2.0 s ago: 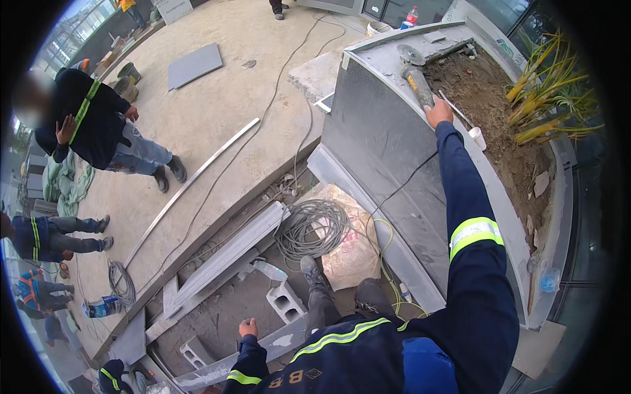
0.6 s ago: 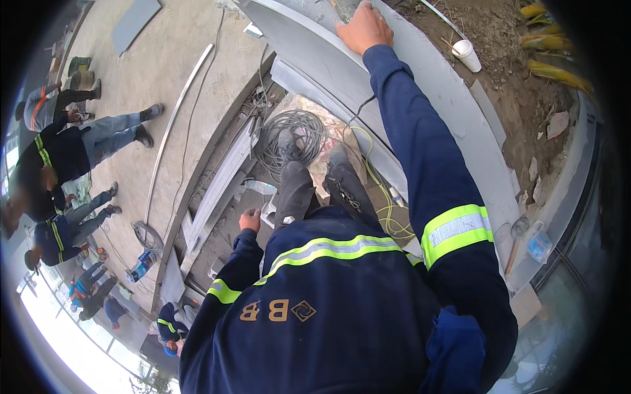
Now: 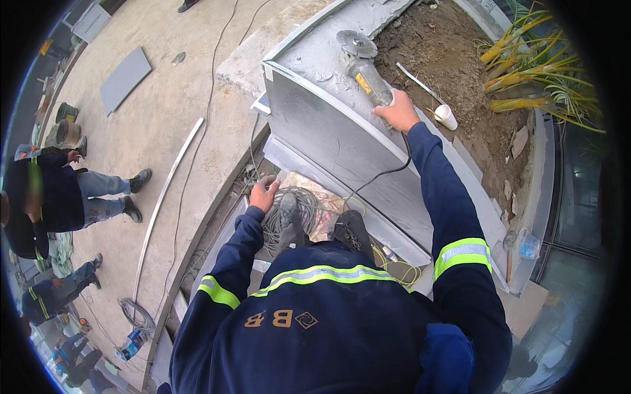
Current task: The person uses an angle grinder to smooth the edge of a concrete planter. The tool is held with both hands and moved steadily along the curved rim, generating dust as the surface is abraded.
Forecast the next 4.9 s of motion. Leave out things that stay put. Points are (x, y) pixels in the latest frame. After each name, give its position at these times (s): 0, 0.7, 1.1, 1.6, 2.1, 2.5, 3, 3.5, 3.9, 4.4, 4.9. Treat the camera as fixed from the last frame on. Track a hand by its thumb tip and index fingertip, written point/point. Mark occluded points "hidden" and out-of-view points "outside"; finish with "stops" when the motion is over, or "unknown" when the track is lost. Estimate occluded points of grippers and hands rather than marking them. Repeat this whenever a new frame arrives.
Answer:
grey corded angle grinder: (368, 77) (524, 154) (532, 286) (520, 336) (521, 323) (521, 309) (502, 320) (483, 377) (495, 353) (498, 282) (409, 210)
coiled grey cable: (290, 213) (290, 213) (290, 213) (290, 213) (290, 213) (290, 213) (279, 218) (289, 214) (303, 223) (345, 193) (345, 193)
left hand: (276, 182)/(274, 179) (338, 223)/(337, 219) (343, 208)/(342, 215) (459, 270)/(450, 268) (484, 301)/(486, 295) (302, 266)/(295, 265) (255, 234)/(249, 233) (280, 215)/(279, 212) (305, 214)/(294, 206) (411, 273)/(406, 264) (410, 216)/(419, 208)
right hand: (374, 110)/(386, 97) (523, 191)/(515, 138) unknown

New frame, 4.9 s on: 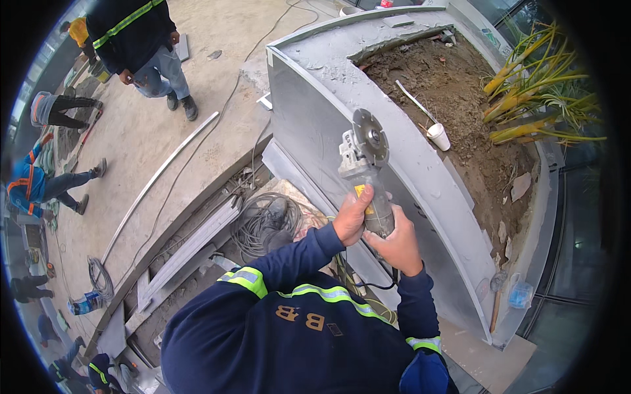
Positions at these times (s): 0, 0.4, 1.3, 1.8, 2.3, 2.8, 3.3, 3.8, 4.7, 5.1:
grey corded angle grinder: (369, 187) (334, 194) (305, 147) (286, 94) (275, 83) (275, 79) stops
left hand: (366, 188)/(384, 192) (288, 184)/(341, 181) (267, 135)/(300, 124) (285, 91)/(297, 100) (271, 78)/(282, 87) (271, 74)/(281, 81) (274, 71)/(282, 78) (270, 69)/(279, 77) stops
right hand: (369, 235)/(380, 211) (346, 247)/(352, 218) (325, 185)/(324, 164) (304, 127)/(305, 121) (288, 110)/(288, 106) (287, 104)/(288, 106) (290, 97)/(288, 101) (286, 93)/(285, 100) (279, 90)/(278, 97) (283, 95)/(281, 101)

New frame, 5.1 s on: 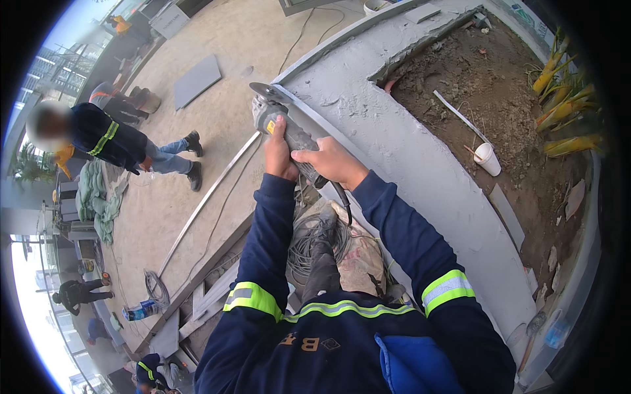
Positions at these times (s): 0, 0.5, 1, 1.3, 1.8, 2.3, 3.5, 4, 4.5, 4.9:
grey corded angle grinder: (284, 124) (286, 132) (283, 125) (287, 130) (290, 137) (288, 130) (289, 127) (294, 137) (288, 130) (284, 127)
right hand: (295, 155)/(298, 156) (297, 162)/(300, 158) (291, 151)/(295, 152) (298, 156)/(302, 161) (301, 163)/(308, 170) (298, 157)/(307, 165) (298, 151)/(303, 159) (304, 163)/(309, 168) (297, 153)/(303, 158) (294, 149)/(298, 153)

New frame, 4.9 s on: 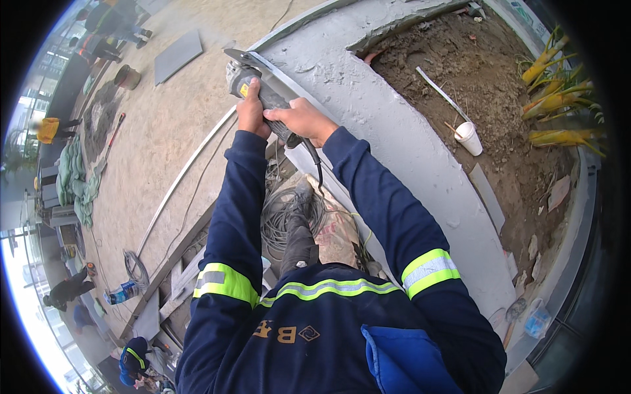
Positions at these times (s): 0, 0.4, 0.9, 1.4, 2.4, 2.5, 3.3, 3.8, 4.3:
grey corded angle grinder: (258, 93) (258, 92) (264, 97) (261, 95) (261, 96) (263, 97) (262, 98) (263, 100) (269, 107)
left hand: (255, 81)/(263, 84) (255, 81)/(263, 84) (259, 87)/(266, 89) (257, 85)/(266, 87) (256, 84)/(265, 86) (258, 85)/(266, 87) (257, 86)/(266, 88) (268, 95)/(284, 98) (275, 104)/(292, 109)
right hand: (266, 113)/(271, 119) (265, 112)/(272, 119) (273, 123)/(277, 126) (270, 119)/(278, 122) (269, 119)/(279, 122) (270, 121)/(281, 123) (271, 123)/(278, 128) (275, 123)/(278, 126) (283, 133)/(285, 129)

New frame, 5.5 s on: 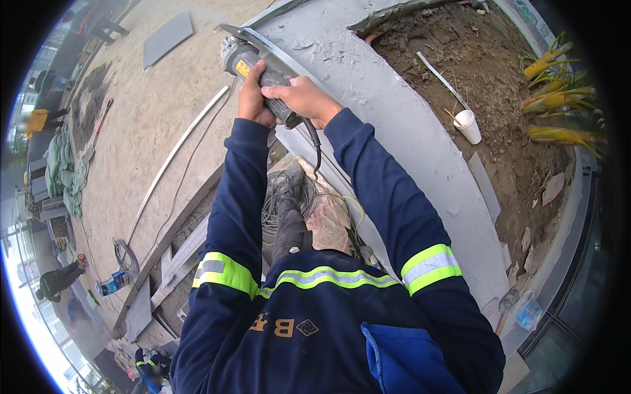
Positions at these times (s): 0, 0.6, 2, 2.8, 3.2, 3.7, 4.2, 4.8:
grey corded angle grinder: (254, 69) (261, 88) (256, 71) (258, 78) (255, 72) (257, 79) (256, 73) (257, 70)
left hand: (258, 62)/(272, 69) (269, 82)/(281, 84) (262, 65)/(272, 66) (263, 73)/(277, 77) (260, 66)/(271, 69) (261, 74)/(272, 76) (260, 67)/(271, 70) (260, 66)/(271, 67)
right hand: (264, 90)/(268, 97) (275, 113)/(277, 114) (263, 92)/(268, 97) (269, 103)/(277, 101) (263, 95)/(271, 98) (266, 105)/(271, 100) (263, 97)/(273, 97) (263, 92)/(277, 91)

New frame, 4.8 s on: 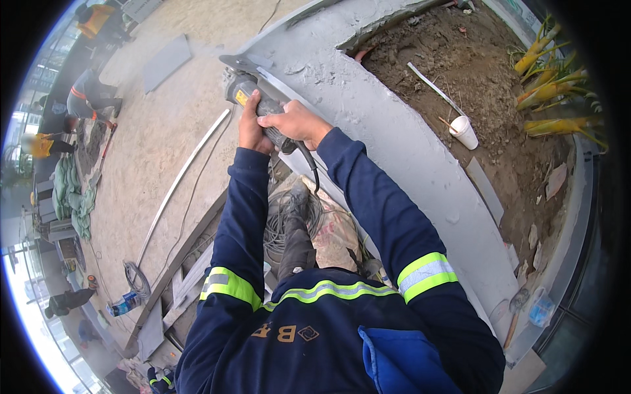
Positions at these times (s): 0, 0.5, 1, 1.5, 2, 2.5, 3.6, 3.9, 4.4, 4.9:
grey corded angle grinder: (253, 98) (253, 98) (255, 104) (260, 114) (258, 110) (256, 108) (256, 105) (264, 117) (261, 112) (261, 113)
left hand: (256, 93)/(267, 93) (255, 94)/(267, 95) (256, 99)/(268, 101) (265, 110)/(277, 110) (263, 104)/(274, 104) (262, 101)/(272, 101) (258, 97)/(269, 100) (270, 113)/(280, 113) (263, 107)/(274, 108) (266, 109)/(276, 109)
right hand: (261, 120)/(274, 117) (260, 122)/(274, 120) (263, 129)/(273, 126) (273, 142)/(282, 130) (270, 134)/(277, 130) (268, 133)/(275, 130) (264, 129)/(274, 129) (278, 146)/(287, 137) (271, 138)/(287, 128) (274, 141)/(284, 134)

